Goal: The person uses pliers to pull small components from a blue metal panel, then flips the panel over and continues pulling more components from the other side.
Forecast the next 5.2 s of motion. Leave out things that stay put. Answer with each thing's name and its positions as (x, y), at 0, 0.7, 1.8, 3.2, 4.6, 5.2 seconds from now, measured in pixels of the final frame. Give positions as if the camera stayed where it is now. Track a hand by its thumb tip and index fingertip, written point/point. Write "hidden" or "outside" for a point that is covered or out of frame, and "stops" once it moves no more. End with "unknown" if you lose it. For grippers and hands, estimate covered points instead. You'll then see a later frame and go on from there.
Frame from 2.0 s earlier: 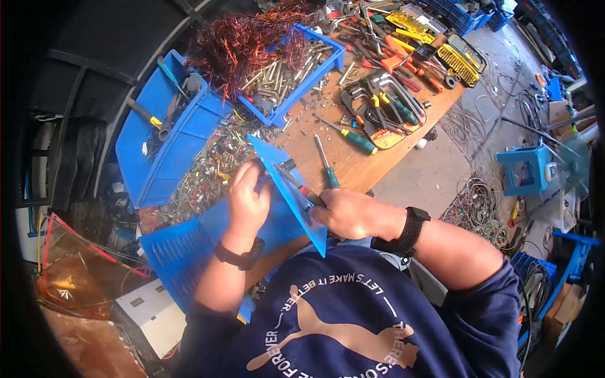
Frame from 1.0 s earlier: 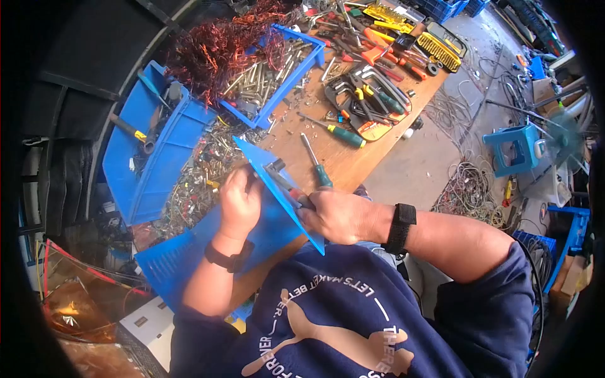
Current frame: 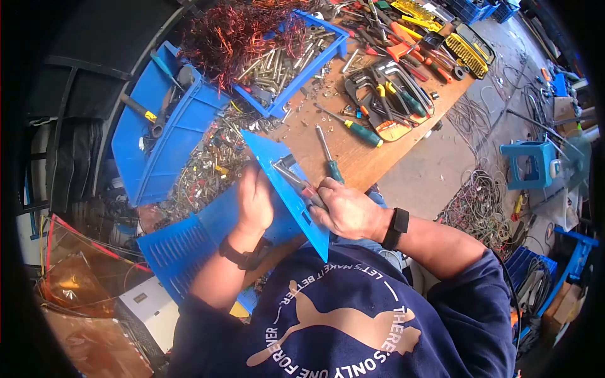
right hand: (314, 212)/(317, 198) (322, 210)/(327, 203) (311, 216)/(316, 208) (318, 215)/(320, 202) (328, 208)/(317, 190) (317, 215)/(313, 197)

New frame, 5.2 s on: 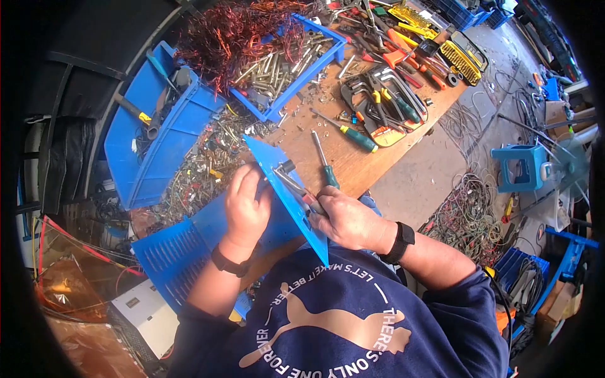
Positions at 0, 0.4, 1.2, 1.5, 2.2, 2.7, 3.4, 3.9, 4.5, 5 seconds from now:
left hand: (265, 185)/(263, 167) (264, 185)/(263, 169) (269, 184)/(266, 171) (266, 185)/(263, 169) (266, 182)/(269, 178) (267, 181)/(270, 173) (264, 186)/(262, 167) (268, 184)/(266, 171) (264, 182)/(269, 175) (266, 185)/(260, 167)

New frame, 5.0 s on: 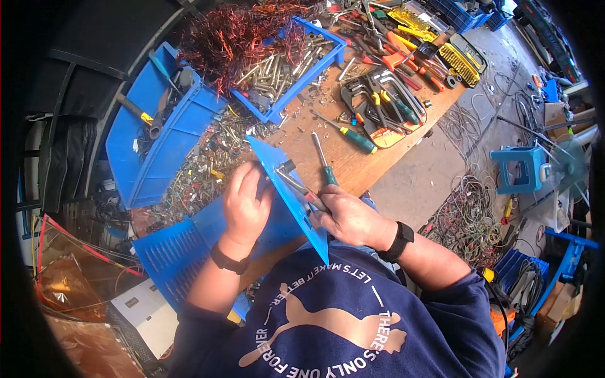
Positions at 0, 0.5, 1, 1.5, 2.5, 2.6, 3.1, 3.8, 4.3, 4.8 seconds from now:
red and black needle-nose pliers: (311, 198) (309, 195) (314, 191) (327, 189) (309, 195) stops
left hand: (267, 184)/(262, 166) (266, 183)/(264, 173) (255, 165)/(281, 168) (265, 181)/(267, 174) (264, 185)/(266, 171) (265, 185)/(266, 171) (265, 185)/(265, 171) (264, 189)/(263, 170) (259, 180)/(255, 176) (258, 177)/(267, 180)
right hand: (318, 217)/(321, 208) (317, 216)/(321, 208) (326, 206)/(318, 191) (339, 208)/(326, 190) (320, 216)/(326, 212) (321, 215)/(328, 213) (318, 218)/(324, 213) (317, 216)/(320, 206) (316, 215)/(319, 206) (317, 215)/(315, 201)

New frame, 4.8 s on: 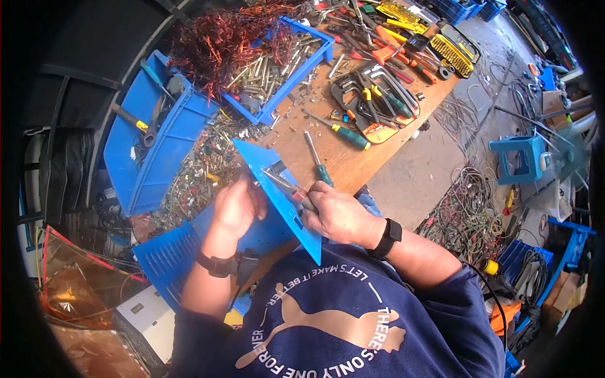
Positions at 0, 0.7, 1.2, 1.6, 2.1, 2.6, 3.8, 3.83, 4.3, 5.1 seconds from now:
blue U-shaped metal panel: (265, 232) (264, 231) (264, 230) (215, 243) stops
red and black needle-nose pliers: (299, 197) (298, 196) (301, 197) (301, 184) (261, 148) (159, 165) (380, 161) (383, 163) (358, 160) (304, 133)
small metal terminal bolt: (256, 184) (249, 188) (244, 190) (239, 186) (145, 276) (158, 320) hidden hidden hidden hidden
left hand: (248, 179)/(258, 181) (258, 189)/(257, 173) (240, 182)/(260, 165) (228, 185)/(243, 175) (136, 278)/(138, 266) (154, 323)/(152, 316) (191, 279)/(191, 276) (189, 282)/(190, 279) (156, 316)/(156, 315) (191, 297)/(189, 294)
right hand: (308, 214)/(307, 200) (307, 215)/(310, 205) (308, 217)/(309, 208) (310, 208)/(309, 203) (271, 169)/(273, 176) (165, 172)/(180, 173) (381, 176)/(386, 181) (383, 177)/(389, 183) (363, 170)/(359, 174) (310, 145)/(321, 149)

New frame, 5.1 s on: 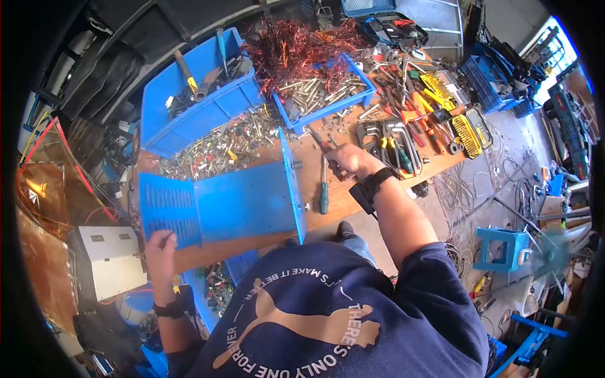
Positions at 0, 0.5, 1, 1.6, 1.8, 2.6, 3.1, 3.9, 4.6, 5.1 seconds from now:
blue U-shaped metal panel: (241, 203) (241, 203) (262, 206) (268, 207) (271, 204) (263, 212) (257, 212) (257, 213) (248, 207) (249, 202)
red and black needle-nose pliers: (327, 148) (327, 193) (307, 198) (300, 185) (300, 183) (301, 191) (308, 208) (303, 204) (302, 191) (315, 179)
left hand: (172, 237)/(171, 234) (212, 214)/(212, 211) (282, 165)/(289, 167) (286, 166)/(289, 164) (289, 168)/(291, 164) (309, 157)/(314, 150) (298, 191)/(303, 190) (301, 176)/(312, 174) (305, 133)/(299, 130) (296, 134)/(299, 134)
right hand: (327, 159)/(335, 166) (328, 209)/(326, 213) (305, 209)/(311, 217) (299, 185)/(298, 211) (298, 180)/(299, 205) (301, 193)/(301, 210) (303, 187)/(306, 206) (300, 210)/(297, 213) (300, 197)/(301, 201) (325, 195)/(321, 187)

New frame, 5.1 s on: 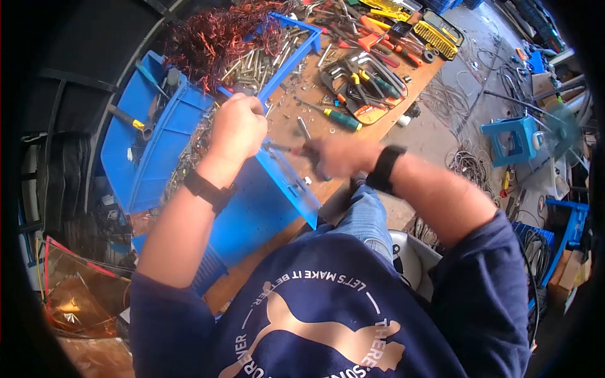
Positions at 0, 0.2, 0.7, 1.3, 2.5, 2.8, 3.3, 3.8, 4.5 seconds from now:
blue U-shaped metal panel: (242, 215) (247, 211) (254, 214) (258, 213) (271, 206) (273, 207) (274, 205) (276, 206) (270, 206)
red and black needle-nose pliers: (301, 151) (303, 139) (390, 159) (396, 144) (313, 166) (303, 169) stops
left hand: (255, 115)/(258, 114) (257, 115)/(260, 112) (255, 114)/(257, 114) (253, 113)/(254, 109) (261, 158)/(262, 148) (262, 159)/(258, 149) (262, 161)/(256, 150) (260, 159)/(255, 150) (254, 157)/(255, 144)
right hand: (319, 163)/(311, 156) (326, 146)/(322, 145) (394, 174)/(382, 167) (398, 161)/(391, 156) (332, 184)/(321, 174) (321, 188)/(311, 177) (313, 190)/(306, 176) (304, 193)/(305, 180) (311, 188)/(308, 171)

